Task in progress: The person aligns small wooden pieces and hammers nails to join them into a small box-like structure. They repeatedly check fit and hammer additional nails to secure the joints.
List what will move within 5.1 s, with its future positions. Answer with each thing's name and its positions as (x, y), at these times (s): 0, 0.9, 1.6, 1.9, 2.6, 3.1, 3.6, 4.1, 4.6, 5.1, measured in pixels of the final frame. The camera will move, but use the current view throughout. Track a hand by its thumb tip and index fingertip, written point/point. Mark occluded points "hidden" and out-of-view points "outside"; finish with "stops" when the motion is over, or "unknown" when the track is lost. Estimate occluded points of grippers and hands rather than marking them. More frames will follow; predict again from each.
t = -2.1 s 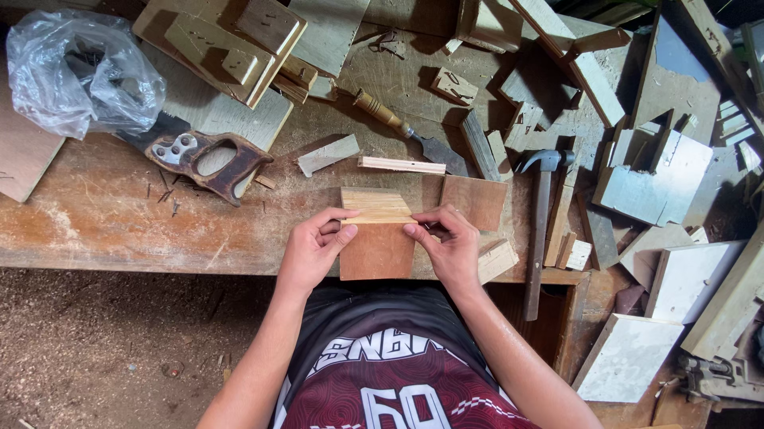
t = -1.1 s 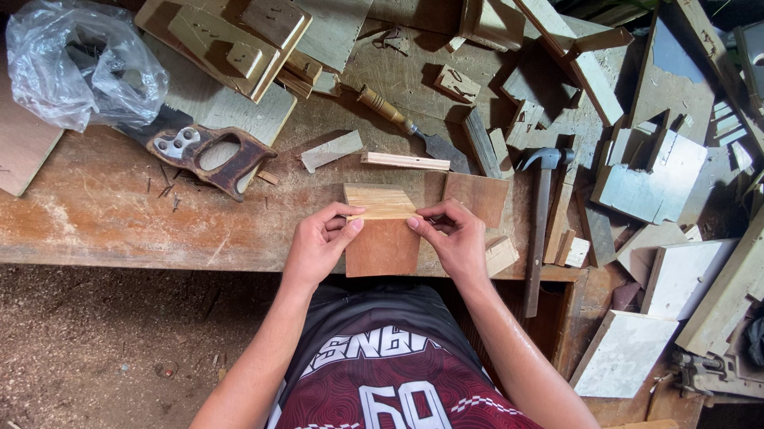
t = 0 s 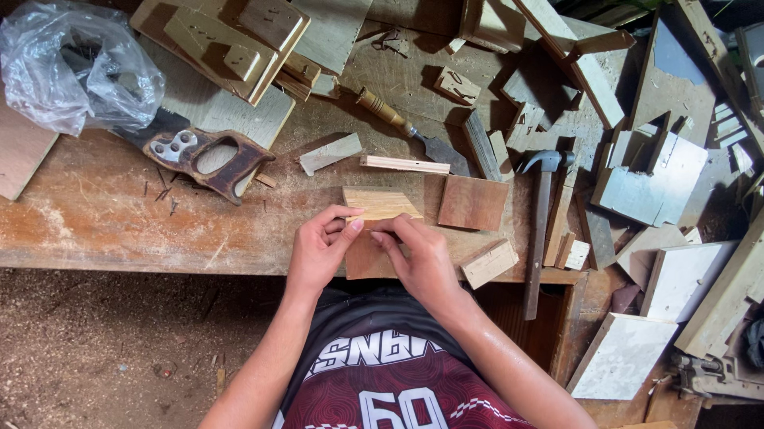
reddish-brown plywood square: (377, 251) (373, 253) (370, 253) (385, 249) (384, 250) (384, 249) (387, 249) (388, 244) stops
right hand: (377, 236)/(378, 231) (370, 232)/(376, 227) (369, 237)/(375, 230) (437, 202)/(436, 196) (408, 226)/(408, 211) (406, 228)/(409, 210) (410, 227)/(417, 208) (411, 221)/(416, 207) (409, 219)/(415, 205) (409, 214)/(416, 199)

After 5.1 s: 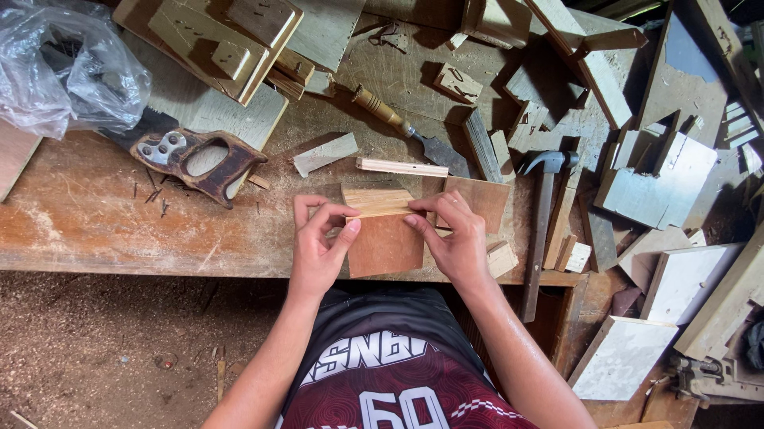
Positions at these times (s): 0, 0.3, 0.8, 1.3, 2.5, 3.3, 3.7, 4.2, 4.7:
reddish-brown plywood square: (386, 245) (388, 238) (392, 235) (391, 236) (391, 237) (385, 235) (372, 240) (367, 238) (366, 235)
light wood block with slanted end: (381, 203) (386, 198) (386, 196) (385, 195) (383, 195) (379, 194) (374, 196) (370, 192) (367, 187)
left hand: (358, 221)/(356, 216) (359, 213)/(360, 207) (363, 213)/(363, 210) (362, 214)/(362, 208) (361, 218)/(358, 214) (355, 211)/(354, 207) (357, 208)/(354, 206) (355, 208)/(353, 204) (350, 208)/(351, 199)
right hand: (407, 218)/(414, 202) (410, 210)/(425, 192) (417, 205)/(433, 189) (414, 205)/(429, 192) (411, 206)/(426, 189) (406, 206)/(421, 184) (371, 216)/(371, 212) (356, 211)/(361, 208) (358, 208)/(360, 202)

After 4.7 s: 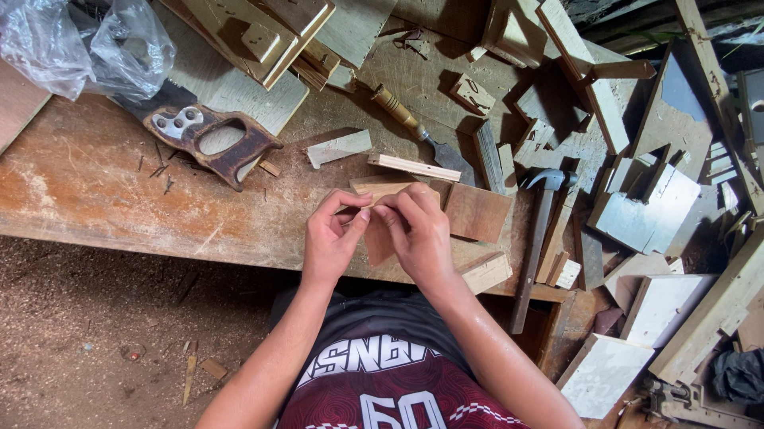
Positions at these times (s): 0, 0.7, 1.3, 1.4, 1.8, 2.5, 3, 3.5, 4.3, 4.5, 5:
left hand: (368, 210)/(370, 201) (369, 208)/(371, 201) (370, 208)/(372, 199) (371, 207)/(373, 198) (366, 205)/(369, 194) (365, 211)/(358, 201) (365, 212)/(361, 202) (363, 208)/(359, 201) (364, 203)/(363, 190) (365, 201)/(367, 189) (365, 198)/(368, 186)

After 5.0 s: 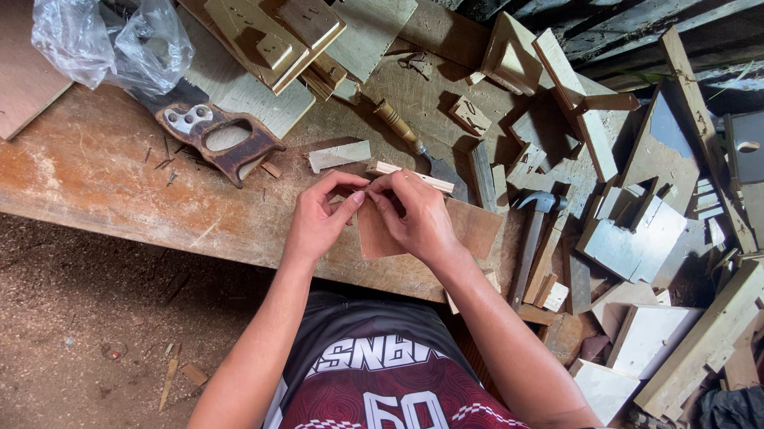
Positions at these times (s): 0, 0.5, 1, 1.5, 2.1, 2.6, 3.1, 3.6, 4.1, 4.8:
reddish-brown plywood square: (382, 226) (381, 227) (384, 230) (397, 224) (394, 223) (395, 222) (388, 226) stops
light wood block with slanted end: hidden hidden hidden (398, 190) (397, 189) (396, 188) (386, 191) (377, 194) stops
claw hammer: (529, 247) (529, 247) (529, 247) (529, 247) (520, 250) (517, 255) (434, 230) (411, 202) stops
left hand: (364, 195)/(367, 184) (363, 195)/(366, 190) (367, 202)/(365, 191) (370, 202)/(366, 197) (365, 198)/(363, 195) (367, 201)/(363, 198) (362, 202)/(358, 196) (361, 202)/(356, 201) stops
right hand: (373, 198)/(378, 189) (372, 200)/(375, 191) (377, 204)/(373, 191) (433, 194)/(432, 181) (510, 239)/(533, 239) (497, 255)/(499, 249) (405, 228)/(433, 213) (388, 201)/(405, 175) stops

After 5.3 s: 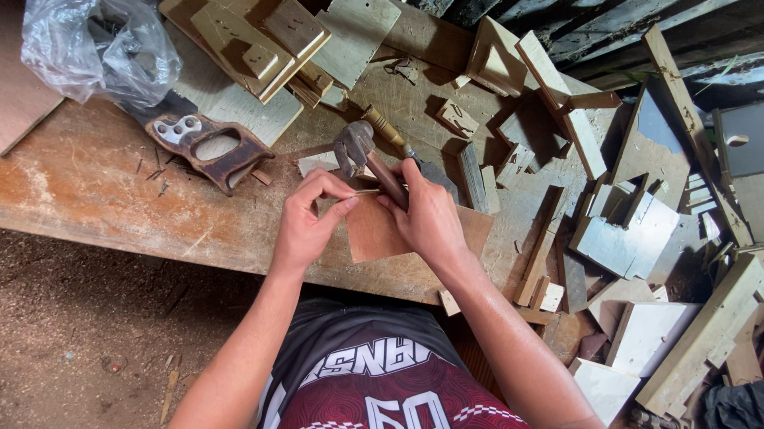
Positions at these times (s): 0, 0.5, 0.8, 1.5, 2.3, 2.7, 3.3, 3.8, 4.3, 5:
claw hammer: (400, 197) (408, 191) (410, 186) (408, 190) (407, 187) (409, 189) (441, 243) (431, 240) (430, 238) (407, 197)
left hand: (356, 202)/(347, 202) (353, 201)/(348, 189) (353, 198)/(351, 190) (361, 203)/(363, 196) (361, 197)/(362, 187) (361, 197)/(362, 189) (359, 199)/(358, 190) stops
right hand: (380, 197)/(398, 172) (389, 196)/(406, 174) (391, 193)/(408, 173) (393, 200)/(407, 178) (391, 195)/(406, 171) (389, 195)/(405, 173) (424, 247)/(438, 245) (414, 247)/(429, 240) (413, 244)/(429, 242) (378, 203)/(398, 170)

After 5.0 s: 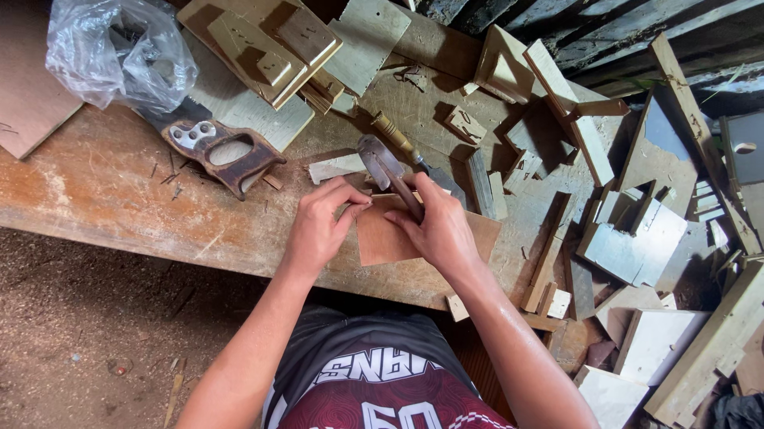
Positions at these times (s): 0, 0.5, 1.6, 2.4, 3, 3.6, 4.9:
claw hammer: (417, 210) (413, 206) (415, 204) (414, 202) (415, 200) (415, 203) (439, 252)
right hand: (387, 214)/(407, 182) (390, 208)/(402, 183) (391, 205)/(405, 182) (391, 205)/(404, 180) (392, 205)/(403, 179) (392, 207)/(403, 182) (419, 252)/(423, 224)

